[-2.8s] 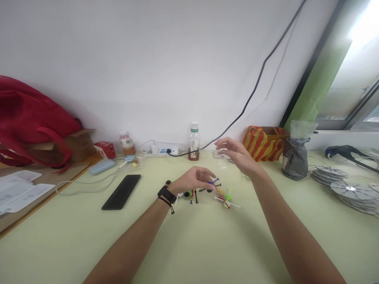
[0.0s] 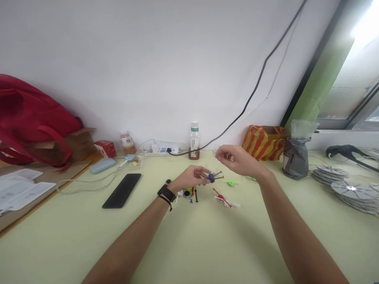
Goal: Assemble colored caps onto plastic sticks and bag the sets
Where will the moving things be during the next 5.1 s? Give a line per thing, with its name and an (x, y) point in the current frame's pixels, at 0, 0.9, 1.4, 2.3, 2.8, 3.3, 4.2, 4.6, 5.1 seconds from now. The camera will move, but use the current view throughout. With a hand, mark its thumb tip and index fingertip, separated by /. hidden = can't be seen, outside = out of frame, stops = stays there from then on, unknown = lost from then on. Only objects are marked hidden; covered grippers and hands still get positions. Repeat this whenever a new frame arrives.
clear zip bag with capped sticks: (210, 176) (203, 173) (203, 174) (205, 176) (201, 169) (201, 171) (207, 176) stops
green stick with green cap: (231, 183) (231, 161) (230, 148) (217, 164) (203, 167) (203, 168) (215, 174) stops
red stick with red cap: (221, 197) (221, 197) (221, 197) (221, 197) (221, 197) (230, 196) (219, 148) (215, 154) (206, 170)
left hand: (212, 184)/(213, 175) (211, 184)/(209, 172) (211, 184)/(208, 174) (212, 185)/(211, 176) (210, 176)/(206, 171) (209, 181)/(205, 172) (216, 187)/(213, 175) (218, 183)/(214, 174) (216, 183)/(215, 174)
right hand: (220, 159)/(218, 161) (230, 184)/(226, 180) (234, 141)/(234, 142) (218, 157)/(216, 155) (222, 168)/(224, 169) (227, 197)/(227, 193) (218, 144)/(220, 145) (216, 147)/(217, 150) (217, 163)/(218, 167)

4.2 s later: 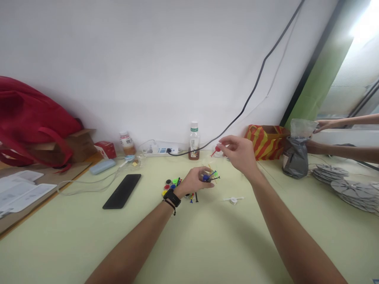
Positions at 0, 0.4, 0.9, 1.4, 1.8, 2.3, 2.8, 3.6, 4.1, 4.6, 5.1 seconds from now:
green stick with green cap: (214, 174) (215, 176) (214, 176) (215, 178) (211, 176) (207, 172) (212, 180) (216, 179) stops
red stick with red cap: (218, 148) (214, 154) (206, 170) (209, 171) (205, 169) (202, 170) (205, 173) (210, 174) stops
left hand: (216, 187)/(213, 174) (217, 183)/(214, 174) (216, 183)/(214, 174) (215, 183)/(213, 176) (216, 182)/(212, 175) (214, 179)/(209, 174) (217, 186)/(213, 178) stops
right hand: (217, 144)/(219, 145) (215, 147)/(217, 150) (216, 163)/(217, 167) (217, 165)/(219, 168) (215, 160)/(213, 159) (224, 172)/(225, 173) (211, 178)/(211, 179) (215, 164)/(226, 173) (220, 171)/(221, 173) (222, 168)/(223, 172) (222, 170)/(219, 174)

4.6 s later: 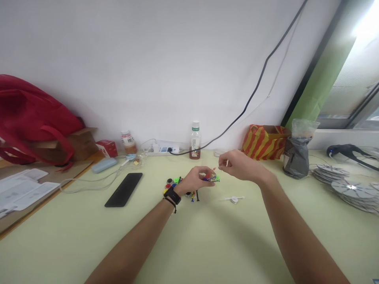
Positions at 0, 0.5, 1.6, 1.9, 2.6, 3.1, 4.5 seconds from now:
clear zip bag with capped sticks: (209, 177) (210, 177) (202, 168) (204, 169) (207, 170) (209, 176) (205, 166)
green stick with green cap: (217, 178) (217, 180) (208, 169) (208, 171) (213, 172) (217, 179) (210, 171)
red stick with red cap: (210, 174) (210, 173) (201, 166) (202, 167) (207, 171) (211, 175) (205, 171)
white stick with white cap: (235, 200) (235, 200) (235, 199) (225, 184) (206, 163) (204, 168) hidden
left hand: (217, 186)/(215, 178) (217, 187)/(216, 178) (210, 174)/(207, 169) (210, 176)/(207, 171) (216, 176)/(210, 174) (213, 171)/(215, 163) (207, 157)/(205, 157)
right hand: (223, 168)/(224, 171) (223, 169)/(220, 173) (234, 207)/(228, 199) (224, 180)/(223, 181) (208, 153)/(208, 159) (216, 158)/(216, 162) (205, 162)/(207, 152)

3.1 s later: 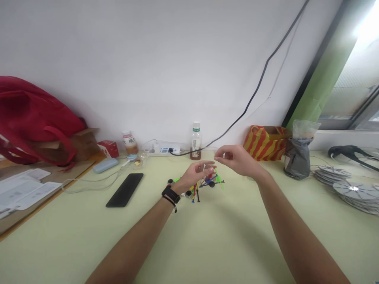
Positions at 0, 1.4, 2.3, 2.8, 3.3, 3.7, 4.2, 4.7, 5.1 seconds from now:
clear zip bag with capped sticks: (210, 177) (206, 167) (206, 168) (203, 170) (204, 166) (200, 169) (202, 172) (204, 168) (203, 167)
green stick with green cap: (218, 180) (211, 172) (216, 172) (210, 178) (212, 172) (207, 177) (211, 176) stops
red stick with red cap: (212, 175) (206, 172) (205, 171) (201, 175) (202, 171) (198, 174) (201, 174) stops
left hand: (214, 171)/(216, 164) (207, 157)/(206, 157) (202, 155)/(203, 156) (198, 160)/(200, 156) (199, 159)/(198, 151) (198, 157)/(197, 155) (194, 156)/(195, 155) (198, 158)/(197, 156) (193, 157)/(194, 155)
right hand: (216, 158)/(217, 162) (206, 163)/(207, 152) (211, 156)/(214, 158) (213, 162)/(212, 159) (214, 158)/(212, 153) (211, 158)/(211, 158) (214, 155)/(211, 157) (211, 156)/(211, 152) (213, 159)/(210, 156)

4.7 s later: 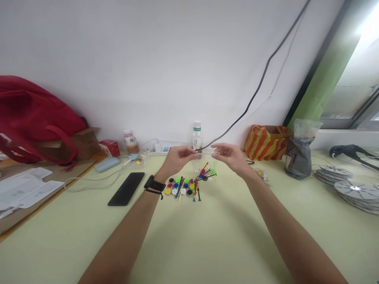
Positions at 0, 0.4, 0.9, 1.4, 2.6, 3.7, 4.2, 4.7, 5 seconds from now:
clear zip bag with capped sticks: (205, 167) (204, 167) (204, 165) (203, 167) (210, 185) (271, 189) stops
green stick with green cap: (213, 172) (212, 172) (211, 168) (211, 170) (221, 187) (275, 195) stops
red stick with red cap: (203, 171) (201, 171) (202, 168) (201, 170) (208, 184) hidden hidden hidden hidden
left hand: (199, 157)/(198, 155) (195, 156)/(195, 154) (199, 158)/(198, 157) (197, 158)/(197, 154) (210, 168)/(193, 171) (179, 191)/(185, 180) (179, 193)/(185, 183) (181, 190)/(187, 182) (181, 190)/(186, 180)
right hand: (212, 156)/(212, 151) (214, 158)/(211, 155) (212, 156)/(211, 156) (214, 157)/(213, 157) (217, 171)/(219, 175) (228, 197)/(223, 191) (187, 194)/(184, 192) (192, 193)/(186, 191) (193, 196)/(189, 196)

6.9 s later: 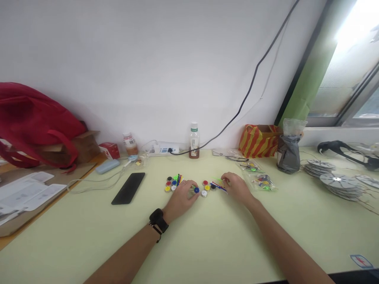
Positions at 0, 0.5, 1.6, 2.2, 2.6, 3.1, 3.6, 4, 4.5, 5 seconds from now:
blue round cap: (197, 190) (201, 200) (200, 190) (202, 192) (203, 195) (204, 193) (203, 189) (202, 189) (203, 192) (219, 178)
blue plastic stick: (218, 186) (218, 184) (197, 192) (196, 195) (197, 197) (203, 199) (203, 194) (203, 193) (205, 195) (218, 177)
bunch of colored plastic sticks: (225, 183) hidden (234, 189) (234, 189) (234, 189) (234, 189) (234, 189) (234, 189) (234, 189) hidden
left hand: (198, 193)/(199, 190) (204, 203)/(206, 201) (205, 195)/(204, 187) (204, 196)/(207, 191) (204, 197)/(207, 195) (207, 198)/(208, 194) (203, 192)/(201, 187) (204, 193)/(201, 189) (206, 198)/(203, 193) (198, 195)/(201, 185)
right hand: (225, 182)/(222, 182) (223, 185)/(221, 186) (205, 191)/(204, 194) (206, 195)/(205, 196) (206, 193)/(205, 193) (207, 189)/(206, 186) (210, 185)/(205, 182) (205, 189)/(205, 190) (203, 193)/(206, 195) (219, 179)/(220, 181)

